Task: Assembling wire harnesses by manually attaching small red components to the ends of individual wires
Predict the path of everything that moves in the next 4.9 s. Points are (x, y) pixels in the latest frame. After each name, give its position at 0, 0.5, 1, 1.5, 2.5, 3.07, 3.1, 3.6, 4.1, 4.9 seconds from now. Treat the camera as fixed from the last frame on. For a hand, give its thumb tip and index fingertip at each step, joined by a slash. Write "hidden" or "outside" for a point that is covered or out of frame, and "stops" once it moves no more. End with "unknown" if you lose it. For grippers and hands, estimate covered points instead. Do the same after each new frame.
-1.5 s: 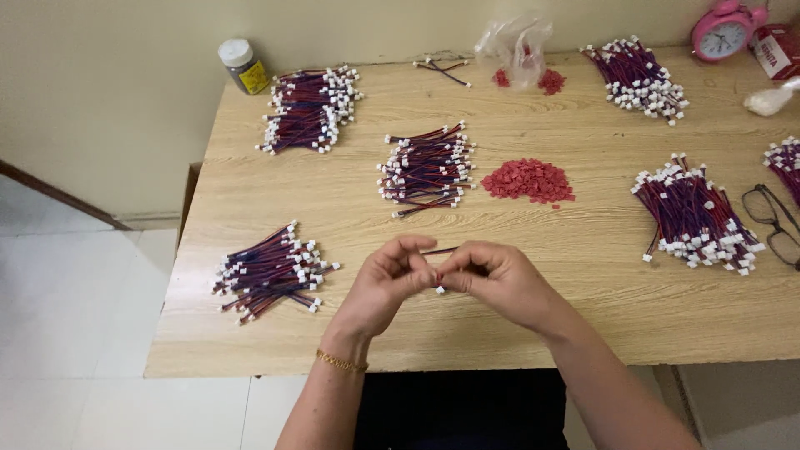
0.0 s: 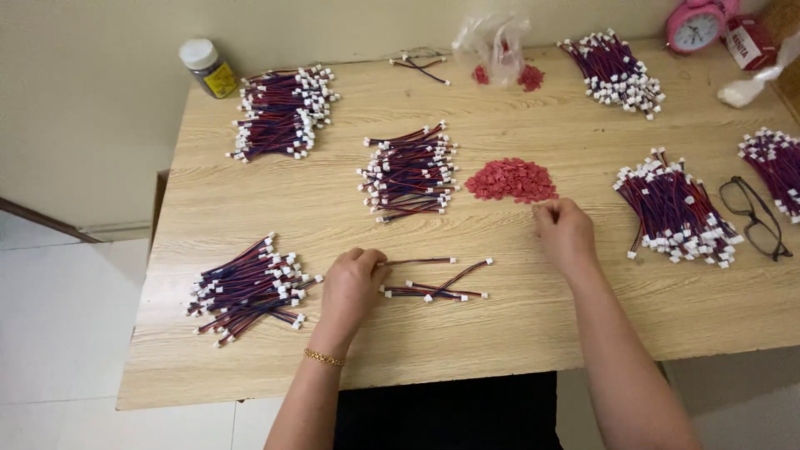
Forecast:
red and blue wire with white connectors: (415, 261) (423, 238) (446, 240) (456, 226) (458, 219) (456, 228) (457, 228) (442, 259) (436, 229) (414, 212)
left hand: (388, 272)/(384, 262) (399, 247)/(394, 236) (400, 252)/(400, 234) (415, 257)/(412, 244) (408, 235)/(411, 225) (411, 250)/(404, 231) (410, 251)/(403, 231) (420, 268)/(413, 235) (415, 236)/(414, 210) (434, 309)/(430, 289)
right hand: (534, 215)/(539, 218) (446, 252)/(445, 246) (428, 262)/(429, 242) (429, 264)/(425, 250) (427, 243)/(427, 226) (416, 252)/(413, 247) (415, 252)/(411, 248) (423, 269)/(418, 262) (447, 232)/(442, 216) (523, 201)/(525, 199)

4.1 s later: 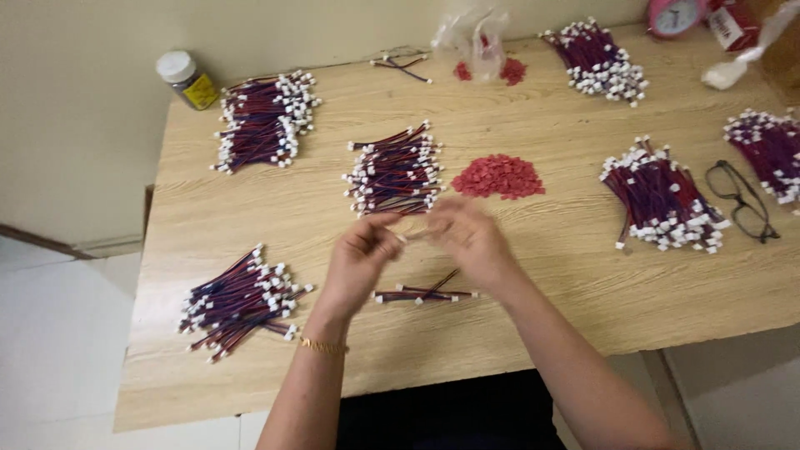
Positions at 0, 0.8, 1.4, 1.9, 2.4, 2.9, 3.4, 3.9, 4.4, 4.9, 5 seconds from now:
red and blue wire with white connectors: (422, 233) (400, 216) hidden hidden hidden hidden hidden hidden hidden hidden hidden
red and blue wire with white connectors: (444, 280) (449, 278) (421, 244) (441, 218) (441, 232) (426, 260) (430, 253) (406, 215) hidden hidden hidden
red and blue wire with white connectors: hidden hidden (430, 288) (430, 288) (430, 288) (430, 288) (430, 288) (430, 288) (436, 281) (430, 222) (432, 217)
left hand: (400, 242)/(398, 217) (426, 312)/(421, 292) (391, 255)/(392, 244) (390, 238)/(395, 234) (399, 247)/(391, 228) (401, 257)/(393, 231) (412, 260)/(408, 234) (394, 258)/(392, 251) (406, 286)/(404, 281) (407, 256)/(397, 239) (408, 250)/(398, 235)
right hand: (432, 236)/(426, 221) (510, 198)/(512, 195) (454, 240)/(447, 233) (415, 255)/(411, 240) (403, 257)/(403, 249) (404, 269)/(399, 262) (417, 263)/(417, 256) (515, 204)/(514, 195) (507, 206)/(513, 196) (474, 212)/(481, 205) (447, 234)/(453, 219)

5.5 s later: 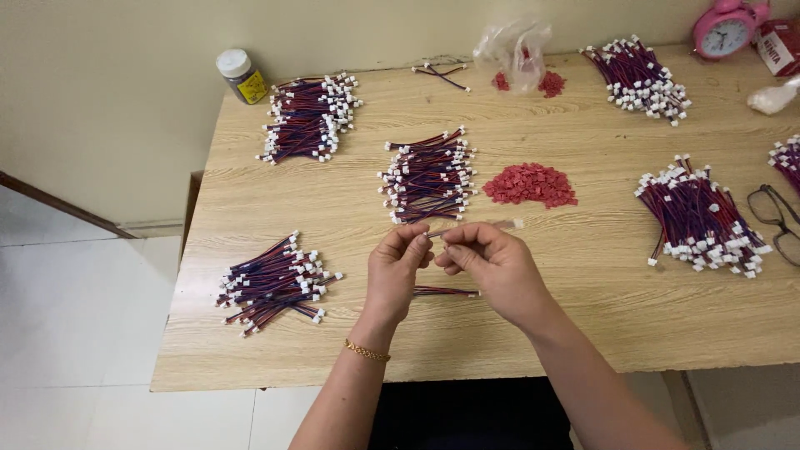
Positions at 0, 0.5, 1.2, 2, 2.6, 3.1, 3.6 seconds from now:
red and blue wire with white connectors: (474, 229) (475, 232) (463, 245) (455, 281) (428, 210) (440, 206) (442, 209)
left hand: (425, 238)/(425, 228) (428, 241)/(429, 232) (429, 247)/(425, 232) (441, 292)/(443, 253) (406, 199)/(404, 191) (426, 218)/(424, 209) (426, 215)/(427, 206)
right hand: (450, 248)/(445, 237) (446, 244)/(441, 236) (437, 248)/(434, 240) (439, 286)/(441, 277) (546, 212)/(548, 202) (437, 215)/(435, 211) (458, 218)/(454, 207)

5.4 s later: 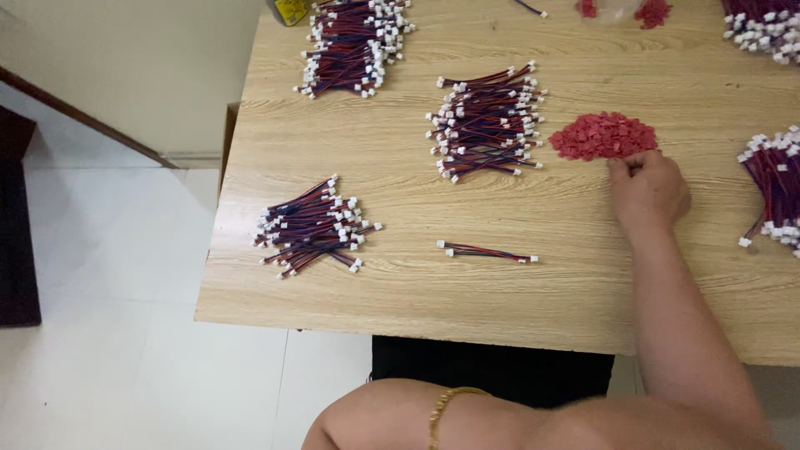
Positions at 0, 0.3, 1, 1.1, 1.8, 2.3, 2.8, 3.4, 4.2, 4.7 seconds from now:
red and blue wire with white connectors: (489, 251) (489, 251) (477, 231) (475, 225) (497, 217) (516, 221) (546, 206) (535, 216) (508, 260) (512, 291)
right hand: (612, 159)/(620, 167) (620, 172)/(622, 175) (638, 186)/(630, 178) (633, 193)/(629, 180) (606, 199)/(610, 198) (503, 240)/(503, 219) (510, 233)/(510, 215) (505, 229)/(503, 221) (493, 261)/(486, 254) (496, 293)/(498, 292)

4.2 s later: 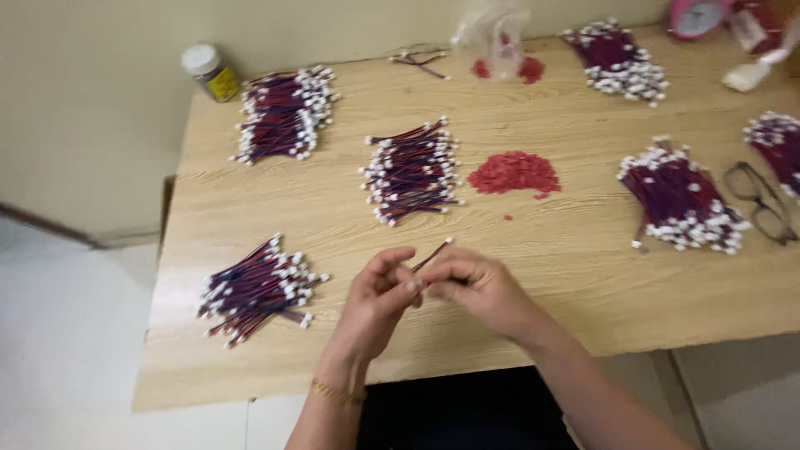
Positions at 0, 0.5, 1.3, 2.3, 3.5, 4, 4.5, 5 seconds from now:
red and blue wire with white connectors: (438, 284) (443, 310) (423, 207) hidden hidden hidden hidden hidden
red and blue wire with white connectors: (430, 257) (430, 257) (423, 259) (444, 222) (434, 274) (441, 274) (454, 278) (456, 262)
small red component: (509, 217) (509, 217) (507, 211) (402, 269) (414, 273) (425, 280) (439, 283) (443, 265)
left hand: (417, 285)/(412, 254) (430, 316)/(439, 289) (410, 292)/(398, 266) (408, 263)/(402, 250) (409, 266)/(404, 254) (420, 273)/(412, 254) (432, 279)/(426, 255) (434, 264)/(429, 240)
right hand: (424, 286)/(417, 281) (429, 314)/(431, 312) (505, 216)/(506, 213) (408, 272)/(403, 265) (418, 277)/(409, 275) (422, 286)/(418, 272) (433, 289)/(435, 281) (438, 271)/(439, 264)

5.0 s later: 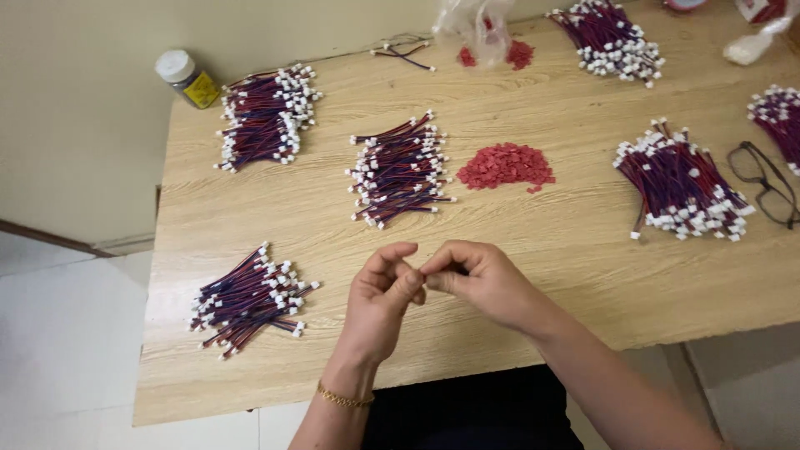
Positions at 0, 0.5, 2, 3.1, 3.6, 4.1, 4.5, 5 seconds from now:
red and blue wire with white connectors: (439, 271) (437, 267) (400, 211) hidden hidden hidden hidden hidden
bundle of red and blue wires: (250, 299) (250, 299) (250, 299) (250, 299) (301, 272) (416, 244) (409, 251) (408, 239)
pile of small red components: (505, 166) (505, 166) (505, 166) (505, 166) (505, 166) (505, 166) (518, 168) (533, 162)
left hand: (418, 273)/(412, 247) (415, 264)/(406, 237) (376, 221)/(375, 209) (306, 309)/(270, 225) (334, 285)/(325, 242) (425, 277)/(402, 227) (379, 278)/(352, 247) (378, 270)/(355, 243)
right hand: (421, 281)/(422, 274) (422, 267)/(413, 261) (527, 188)/(535, 185) (535, 204)/(535, 192) (534, 205)/(535, 193) (539, 208)/(539, 198) (447, 180)/(449, 176) (485, 172)/(485, 171)

